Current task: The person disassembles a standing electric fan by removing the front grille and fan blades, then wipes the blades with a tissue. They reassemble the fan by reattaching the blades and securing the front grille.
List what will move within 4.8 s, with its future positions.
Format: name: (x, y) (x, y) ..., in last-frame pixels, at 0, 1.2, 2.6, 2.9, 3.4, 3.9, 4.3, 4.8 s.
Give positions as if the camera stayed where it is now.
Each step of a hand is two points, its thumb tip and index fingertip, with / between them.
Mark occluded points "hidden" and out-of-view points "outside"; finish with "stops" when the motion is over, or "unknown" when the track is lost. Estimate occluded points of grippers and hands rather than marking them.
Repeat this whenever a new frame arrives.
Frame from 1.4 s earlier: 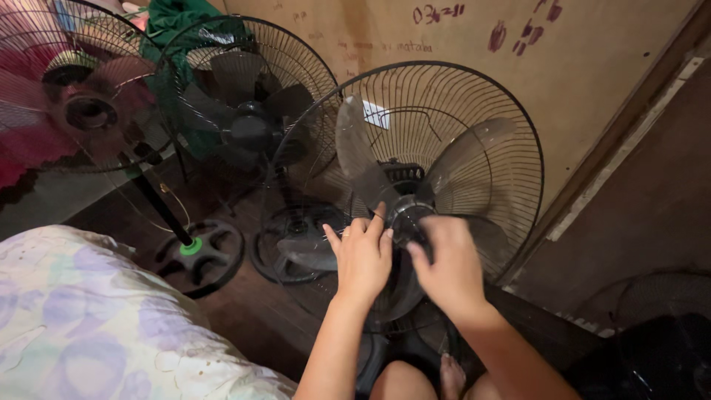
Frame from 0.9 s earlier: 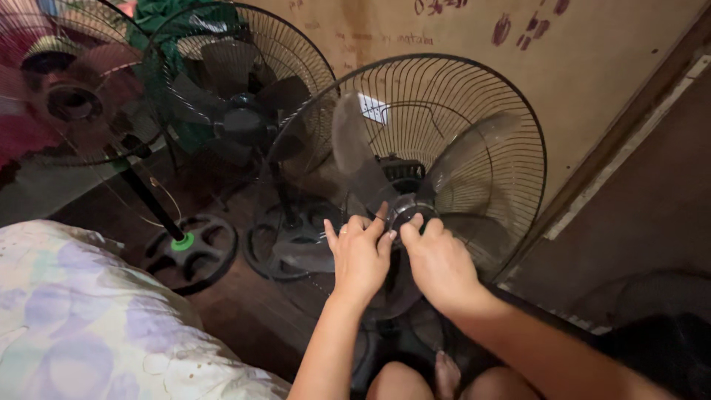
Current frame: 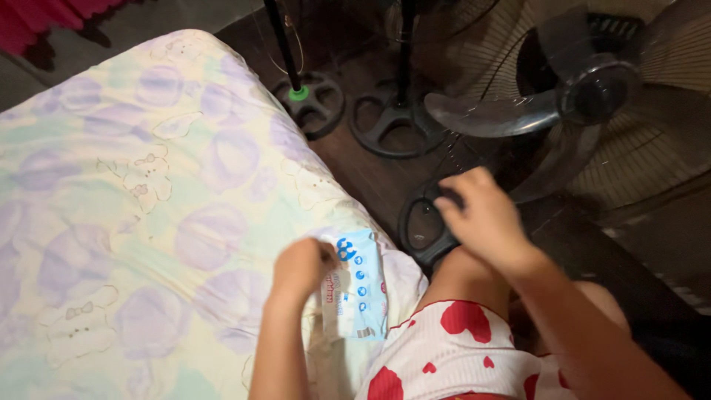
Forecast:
translucent five-blade fan propeller: (594, 91) (594, 91) (609, 116) (619, 107) (619, 107) (618, 102) (617, 108) (616, 120)
white tissue: hidden (462, 189) (544, 163) (539, 112) (479, 102) (493, 104) (503, 117) (469, 121)
left hand: (336, 260)/(335, 259) (436, 177)/(436, 164) (462, 130)/(468, 131) (463, 130)/(469, 131) (430, 127)/(467, 130) (424, 129)/(465, 125) (441, 126)/(464, 125) (449, 129)/(461, 122)
right hand: (444, 202)/(448, 182) (490, 186)/(480, 179) (549, 165)/(562, 148) (555, 138)/(545, 112) (470, 145)/(462, 116) (488, 150)/(477, 115) (506, 153)/(494, 121) (471, 122)/(474, 119)

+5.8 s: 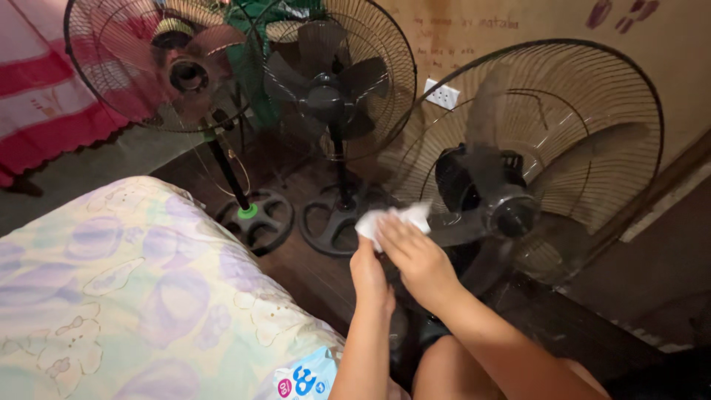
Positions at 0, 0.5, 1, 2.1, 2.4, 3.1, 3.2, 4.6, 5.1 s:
translucent five-blade fan propeller: (508, 211) (508, 207) (496, 207) (497, 214) (490, 212) (491, 214) (489, 219) (491, 212) (469, 218)
white tissue: (391, 222) (409, 225) (467, 248) (506, 251) (498, 303) (516, 241) (516, 249) (581, 273) (559, 290)
left hand: (364, 235)/(385, 229) (378, 236)/(394, 236) (373, 246)/(387, 241) (482, 237)/(452, 243) (483, 236)/(455, 246) (479, 240)/(456, 246) (480, 241)/(457, 246) (481, 245)/(465, 262) (477, 246)/(468, 267)
right hand: (399, 253)/(382, 229) (403, 257)/(398, 228) (469, 268)/(463, 249) (504, 251)/(515, 245) (495, 296)/(503, 288) (507, 247)/(507, 243) (509, 254)/(509, 248) (593, 295)/(599, 293) (565, 289)/(549, 284)

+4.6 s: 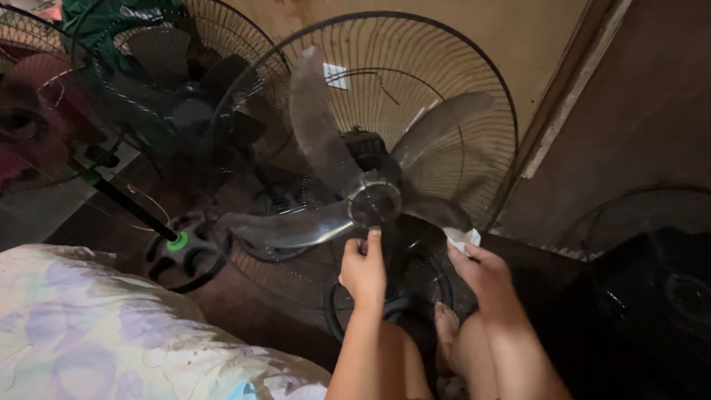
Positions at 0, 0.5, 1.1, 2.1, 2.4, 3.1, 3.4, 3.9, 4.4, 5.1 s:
translucent five-blade fan propeller: (374, 199) (371, 204) (359, 199) (356, 200) (355, 199) (367, 197) (365, 196) (369, 194) (364, 195) (363, 200)
white tissue: (462, 239) (474, 248) (481, 220) (497, 207) (357, 157) (397, 171) (420, 179) (500, 193) (386, 174) (410, 179)
left hand: (375, 233)/(369, 252) (374, 234)/(373, 256) (369, 229)/(377, 248) (360, 228)/(350, 217) (360, 213)/(346, 203) (379, 213)/(339, 201) (376, 213)/(338, 207) (374, 213)/(338, 204) (374, 207)/(344, 199) (370, 217)/(343, 210)
right hand: (472, 259)/(484, 253) (478, 246)/(465, 244) (478, 230)/(473, 216) (496, 225)/(518, 203) (382, 182)/(371, 164) (410, 189)/(396, 175) (416, 199)/(418, 186) (497, 202)/(497, 203) (395, 193)/(408, 168) (419, 177)/(424, 162)

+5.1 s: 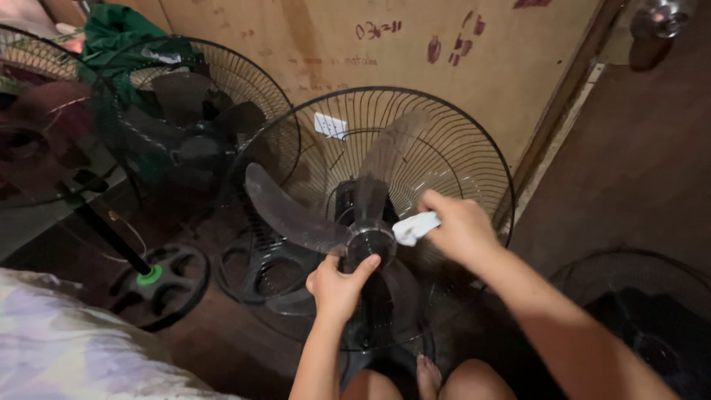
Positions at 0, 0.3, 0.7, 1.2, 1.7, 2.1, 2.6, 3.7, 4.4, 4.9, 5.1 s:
white tissue: (414, 228) (499, 202) (437, 217) (493, 251) (432, 227) (471, 211) (528, 217) (364, 227) (406, 205) (395, 215) (438, 172)
left hand: (377, 260)/(348, 252) (376, 259)/(355, 254) (368, 260)/(347, 254) (370, 262)/(347, 255) (367, 261)/(359, 256) (366, 261)/(359, 253) (360, 259)/(357, 250) (397, 268)/(355, 252) (399, 267)/(359, 255) (399, 265)/(363, 248) (396, 267)/(356, 254)
right hand: (424, 227)/(428, 214) (503, 206)/(499, 191) (441, 229)/(436, 206) (497, 255)/(501, 246) (442, 227)/(432, 222) (478, 206)/(475, 200) (539, 213)/(531, 203) (383, 231)/(368, 217) (418, 208)/(408, 202) (407, 214)/(401, 210) (450, 171)/(446, 166)

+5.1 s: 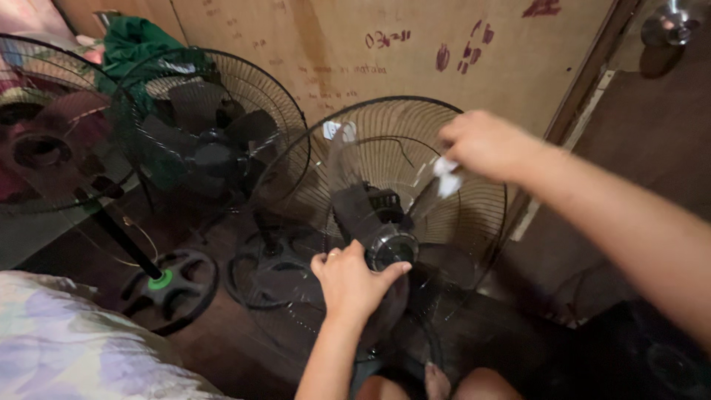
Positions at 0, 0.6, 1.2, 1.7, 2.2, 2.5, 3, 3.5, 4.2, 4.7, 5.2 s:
translucent five-blade fan propeller: (391, 246) (386, 245) (385, 243) (376, 242) (368, 251) (369, 249) (375, 251) (378, 245) (383, 245) stops
white tissue: (447, 176) (413, 211) (523, 123) (344, 245) (316, 185) (312, 216) (307, 150) (355, 253) (354, 203) (341, 155) (398, 140)
left hand: (405, 269)/(366, 256) (405, 267)/(364, 247) (404, 267)/(362, 243) (378, 260)/(366, 263) (398, 274)/(368, 260) (393, 268)/(368, 261) (405, 270)/(363, 257) (394, 267)/(372, 261) (409, 265)/(372, 253) (413, 267)/(375, 257) (405, 263)/(368, 255)
right hand: (458, 174)/(454, 170) (414, 218)/(407, 216) (501, 134)/(508, 121) (365, 250)/(360, 242) (344, 190)/(333, 173) (339, 217)/(325, 203) (339, 164)/(321, 151) (382, 254)/(377, 251) (369, 207)/(353, 197) (367, 159)/(339, 149) (410, 132)/(406, 114)

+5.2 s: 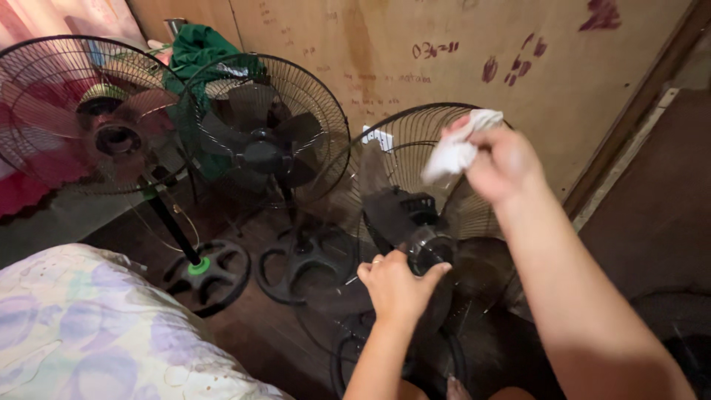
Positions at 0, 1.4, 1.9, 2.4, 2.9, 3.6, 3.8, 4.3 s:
white tissue: (459, 146) (455, 230) (458, 260) (472, 296) outside outside stops
black wire front grille: (683, 350) (683, 350) (683, 350) (683, 350) (683, 350) outside outside hidden
left hand: (448, 267)/(411, 256) (444, 262)/(402, 244) (438, 265)/(403, 256) (428, 277)/(400, 269) (591, 365)/(589, 346) (616, 384)/(616, 367) (614, 378)/(614, 362) (611, 366)/(612, 351)
right hand: (464, 140)/(461, 123) (462, 250)/(448, 232) (439, 277)/(447, 256) (483, 297)/(486, 287) outside outside outside outside

